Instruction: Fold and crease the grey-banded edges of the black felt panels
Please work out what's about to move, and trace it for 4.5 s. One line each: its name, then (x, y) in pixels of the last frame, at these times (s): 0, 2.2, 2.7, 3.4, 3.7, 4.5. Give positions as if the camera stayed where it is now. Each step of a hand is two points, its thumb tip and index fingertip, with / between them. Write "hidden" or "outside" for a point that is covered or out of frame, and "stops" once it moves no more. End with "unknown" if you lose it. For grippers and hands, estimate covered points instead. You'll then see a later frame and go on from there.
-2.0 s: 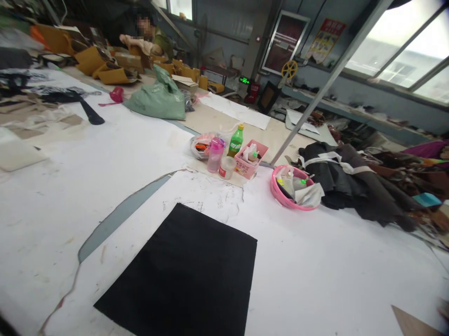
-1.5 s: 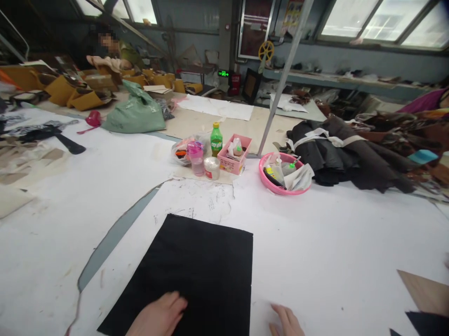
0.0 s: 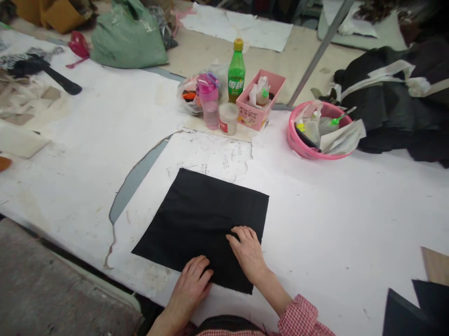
right hand: (232, 242)/(225, 236) (247, 196)/(250, 187) (244, 197)/(247, 190) (247, 199)/(243, 191) stops

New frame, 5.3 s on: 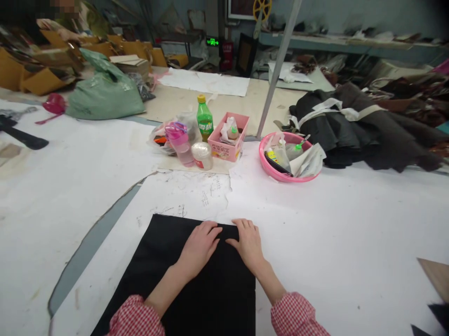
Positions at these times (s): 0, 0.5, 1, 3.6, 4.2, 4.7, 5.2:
black felt panel: (191, 282) (191, 282) (193, 278) outside outside outside outside
left hand: (216, 241)/(222, 233) (224, 232)/(225, 229) (218, 223)/(217, 223) unknown
right hand: (230, 237)/(232, 224) (228, 238)/(228, 230) (246, 260)/(246, 256) outside outside outside outside

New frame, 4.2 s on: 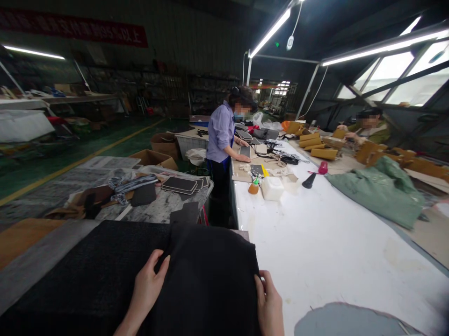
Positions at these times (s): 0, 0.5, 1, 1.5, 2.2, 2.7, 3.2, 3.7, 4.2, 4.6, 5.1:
black felt panel: (208, 291) (207, 278) (209, 279) (211, 276) (206, 296) (203, 302) (204, 299) (199, 312) stops
left hand: (168, 257)/(165, 255) (173, 251)/(172, 250) (174, 249)/(173, 251) (174, 248)/(172, 249) (167, 282)/(164, 284) (152, 325)/(147, 299) outside/(132, 333) outside outside outside outside
right hand: (256, 275)/(254, 277) (251, 264)/(252, 271) (250, 268)/(251, 273) (250, 268)/(251, 273) (250, 292)/(258, 283) (254, 332)/(269, 312) unknown

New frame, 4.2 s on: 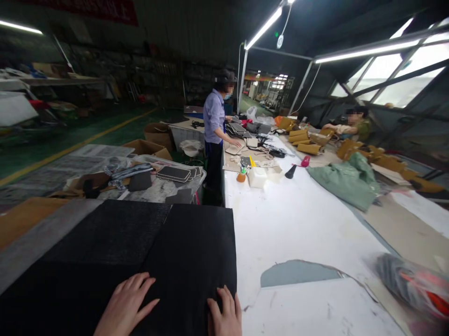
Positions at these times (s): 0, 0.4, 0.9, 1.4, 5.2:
left hand: (158, 295)/(157, 279) (173, 315)/(174, 296) (180, 321)/(186, 306) (174, 326)/(185, 305) (78, 261)/(92, 251)
right hand: (215, 306)/(210, 299) (239, 297)/(238, 286) (234, 262)/(236, 258) (232, 255)/(233, 257) (157, 204)/(156, 204)

